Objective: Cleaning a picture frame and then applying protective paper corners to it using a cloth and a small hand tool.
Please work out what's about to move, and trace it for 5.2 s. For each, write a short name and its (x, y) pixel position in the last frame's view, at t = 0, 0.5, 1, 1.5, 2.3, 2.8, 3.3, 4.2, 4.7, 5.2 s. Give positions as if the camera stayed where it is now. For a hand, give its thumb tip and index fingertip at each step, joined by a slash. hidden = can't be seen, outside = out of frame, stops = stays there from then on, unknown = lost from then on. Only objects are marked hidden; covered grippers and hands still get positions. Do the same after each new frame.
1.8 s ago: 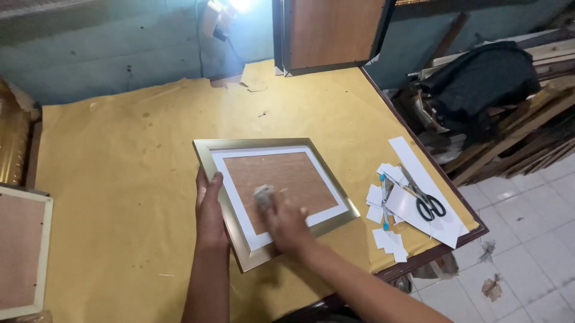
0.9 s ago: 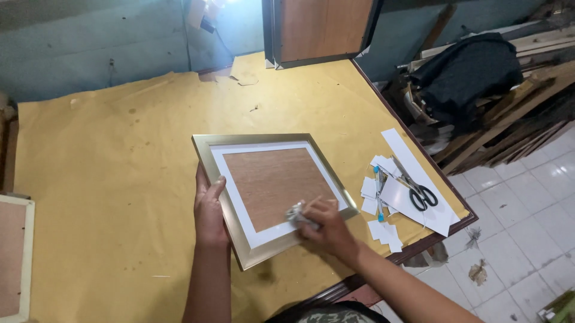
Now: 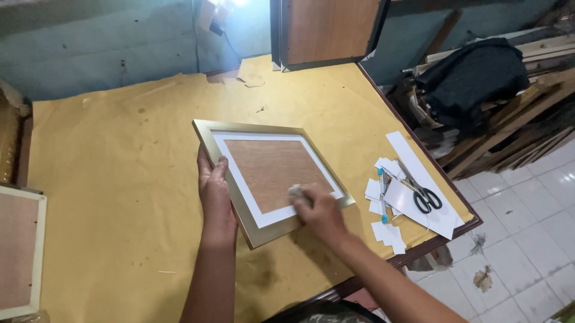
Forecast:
gold picture frame with white mat: (277, 176) (270, 180) (277, 188) (277, 187) (279, 176) (268, 178) (265, 180) (262, 186) (266, 189) (268, 190)
small crumpled white cloth: (296, 193) (329, 179) (323, 162) (299, 155) (298, 137) (293, 138) (249, 141) (267, 161) (328, 172) (342, 191)
left hand: (225, 157)/(202, 136) (221, 159)/(196, 138) (223, 173)/(202, 155) (199, 157)/(202, 143) (214, 158)/(206, 143) (205, 163)/(201, 146) (192, 168)/(199, 147) (191, 169)/(185, 154) (221, 177)/(194, 157) (218, 179)/(192, 156)
right hand: (290, 198)/(296, 197) (324, 178)/(327, 178) (321, 165)/(325, 163) (293, 159)/(298, 153) (294, 138)/(301, 139) (289, 140)/(294, 140) (245, 141)/(250, 143) (265, 162)/(268, 162) (325, 175)/(331, 174) (339, 193)/(345, 192)

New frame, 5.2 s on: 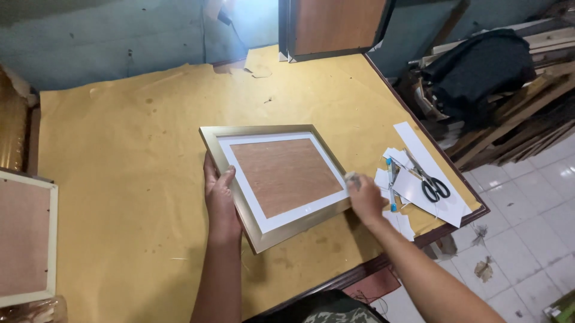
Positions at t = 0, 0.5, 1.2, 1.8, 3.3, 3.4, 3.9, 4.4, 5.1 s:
gold picture frame with white mat: (284, 177) (282, 181) (279, 190) (280, 191) (278, 178) (279, 177) (283, 178) (281, 177) (291, 189)
small crumpled white cloth: (352, 180) (315, 197) (332, 198) (312, 164) (238, 146) (214, 153) (212, 147) (252, 150) (245, 181)
left hand: (235, 165)/(209, 142) (235, 167)/(210, 143) (228, 180)/(203, 158) (212, 163)/(198, 148) (208, 163)/(215, 154) (205, 162)/(214, 154) (212, 149)/(201, 149) (216, 146)/(199, 152) (225, 167)/(202, 163)
right hand: (350, 183)/(355, 181) (307, 202)/(314, 201) (327, 204)/(333, 204) (308, 169)/(315, 168) (240, 148)/(236, 146) (218, 157)/(218, 152) (211, 155)/(214, 149) (255, 157)/(257, 147) (245, 192)/(246, 188)

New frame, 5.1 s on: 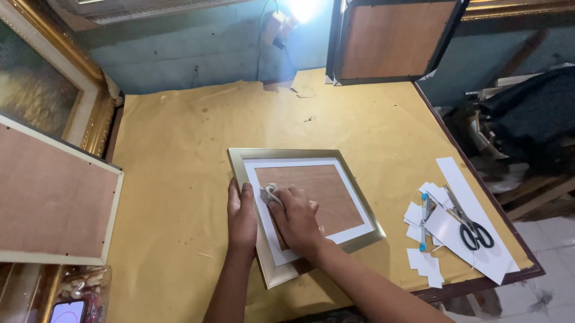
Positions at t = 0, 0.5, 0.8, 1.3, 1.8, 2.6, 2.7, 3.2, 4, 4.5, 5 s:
gold picture frame with white mat: (307, 205) (311, 210) (308, 209) (311, 195) (313, 196) (315, 201) (315, 201) (311, 199) (303, 194) (305, 195) (298, 200)
small crumpled white cloth: (270, 192) (295, 190) (338, 190) (289, 220) (279, 226) (300, 189) (343, 183) (284, 164) (338, 151) (337, 155) (296, 163)
left hand: (250, 178)/(235, 171) (252, 189)/(239, 176) (260, 191)/(244, 172) (264, 173)/(251, 154) (265, 168)/(262, 151) (248, 168)/(249, 150) (248, 172)/(248, 155) (224, 173)/(240, 155) (240, 174)/(233, 161) (242, 171)/(233, 157) (209, 177)/(229, 159)
right hand: (269, 202)/(271, 198) (295, 197)/(297, 202) (338, 194)/(341, 190) (281, 233)/(287, 220) (279, 232)/(279, 234) (300, 205)/(296, 190) (338, 192)/(338, 182) (280, 177)/(278, 165) (330, 152)/(339, 148) (330, 153)/(340, 149) (289, 180)/(289, 167)

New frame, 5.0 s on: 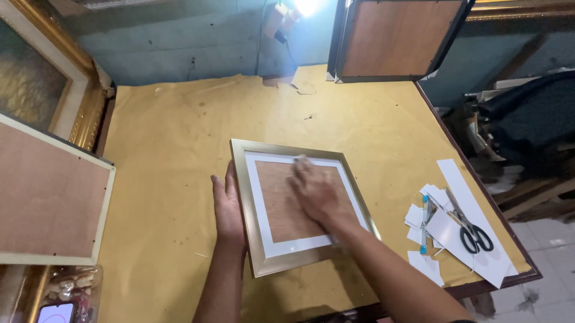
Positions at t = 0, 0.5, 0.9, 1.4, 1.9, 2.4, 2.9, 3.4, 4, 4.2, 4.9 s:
gold picture frame with white mat: (305, 202) (303, 209) (302, 208) (298, 208) (296, 210) (295, 210) (294, 208) (299, 209) (306, 205) (299, 198) (304, 205)
small crumpled white cloth: (300, 162) (271, 206) (286, 211) (356, 208) (376, 218) (326, 196) (268, 196) (256, 187) (242, 157) (290, 146) (344, 148)
left hand: (213, 176)/(233, 157) (220, 173)/(235, 154) (253, 186)/(235, 162) (250, 184)/(233, 164) (249, 181)/(233, 160) (241, 182)/(226, 162) (234, 177)/(225, 157) (228, 173)/(225, 160) (233, 181)/(232, 167) (231, 176)/(228, 159) (225, 179)/(235, 164)
right hand: (293, 179)/(293, 166) (267, 233)/(263, 210) (279, 232)/(275, 223) (342, 226)/(348, 205) (359, 222)/(372, 213) (314, 210)/(319, 193) (258, 220)/(262, 196) (244, 212)/(246, 189) (256, 171)/(266, 160) (274, 154)/(284, 143) (331, 148)/(338, 144)

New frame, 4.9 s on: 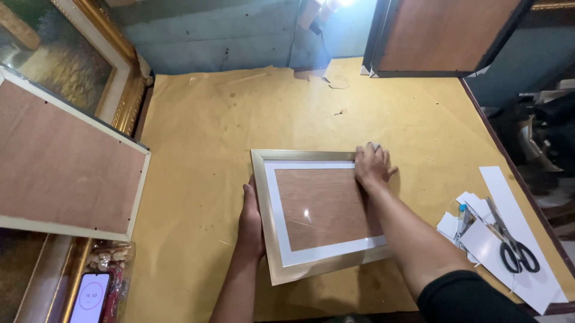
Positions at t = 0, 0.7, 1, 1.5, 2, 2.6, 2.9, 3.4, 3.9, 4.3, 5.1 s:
gold picture frame with white mat: (326, 208) (318, 207) (320, 204) (320, 209) (320, 213) (335, 208) (351, 211) (355, 205) (363, 201) (346, 181) (342, 176)
small crumpled white cloth: (373, 147) (381, 180) (270, 212) (292, 214) (314, 205) (406, 188) (376, 117) (390, 147) (298, 157) (433, 114) (404, 114)
left hand: (248, 176)/(259, 161) (240, 182)/(260, 162) (266, 182)/(255, 163) (274, 183)/(254, 160) (254, 179)/(251, 163) (288, 202)/(260, 170) (274, 176)/(273, 162) (258, 166)/(263, 187) (270, 168)/(272, 185) (270, 173)/(266, 187) (269, 169)/(267, 181)
right hand: (359, 147)/(367, 143) (364, 183)/(378, 177) (254, 254)/(262, 216) (274, 246)/(283, 212) (293, 224)/(301, 206) (405, 192)/(406, 181) (371, 136)/(367, 117) (369, 147)/(373, 154) (290, 160)/(296, 162) (431, 110)/(412, 129) (417, 115)/(390, 124)

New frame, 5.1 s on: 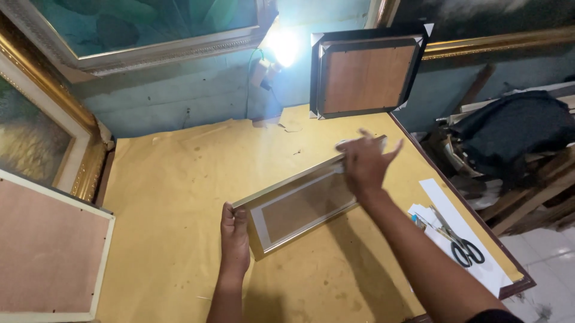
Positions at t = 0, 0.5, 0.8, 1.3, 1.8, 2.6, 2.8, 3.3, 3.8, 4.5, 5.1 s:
gold picture frame with white mat: (305, 203) (305, 205) (307, 202) (304, 204) (308, 206) (355, 171) (366, 174) (309, 196) (301, 200) (295, 198) (291, 194)
small crumpled white cloth: (345, 145) (349, 142) (259, 178) (328, 150) (361, 141) (377, 101) (384, 84) (350, 115) (337, 123) (344, 120) (328, 117)
left hand: (242, 207)/(240, 218) (241, 205)/(241, 212) (238, 201)/(239, 208) (238, 204)/(242, 208) (241, 206)/(241, 215) (266, 219)/(280, 212) (271, 199)/(267, 193) (256, 182)/(256, 182) (247, 190)/(256, 197) (242, 193)/(254, 198) (241, 185)/(253, 187)
right hand: (354, 145)/(336, 155) (350, 154)/(345, 148) (264, 208)/(249, 182) (333, 160)/(323, 152) (365, 158)/(352, 146) (401, 74)/(384, 103) (367, 91)/(355, 117) (348, 121)/(347, 123) (347, 144)/(331, 126) (351, 133)/(336, 124) (332, 132)/(324, 122)

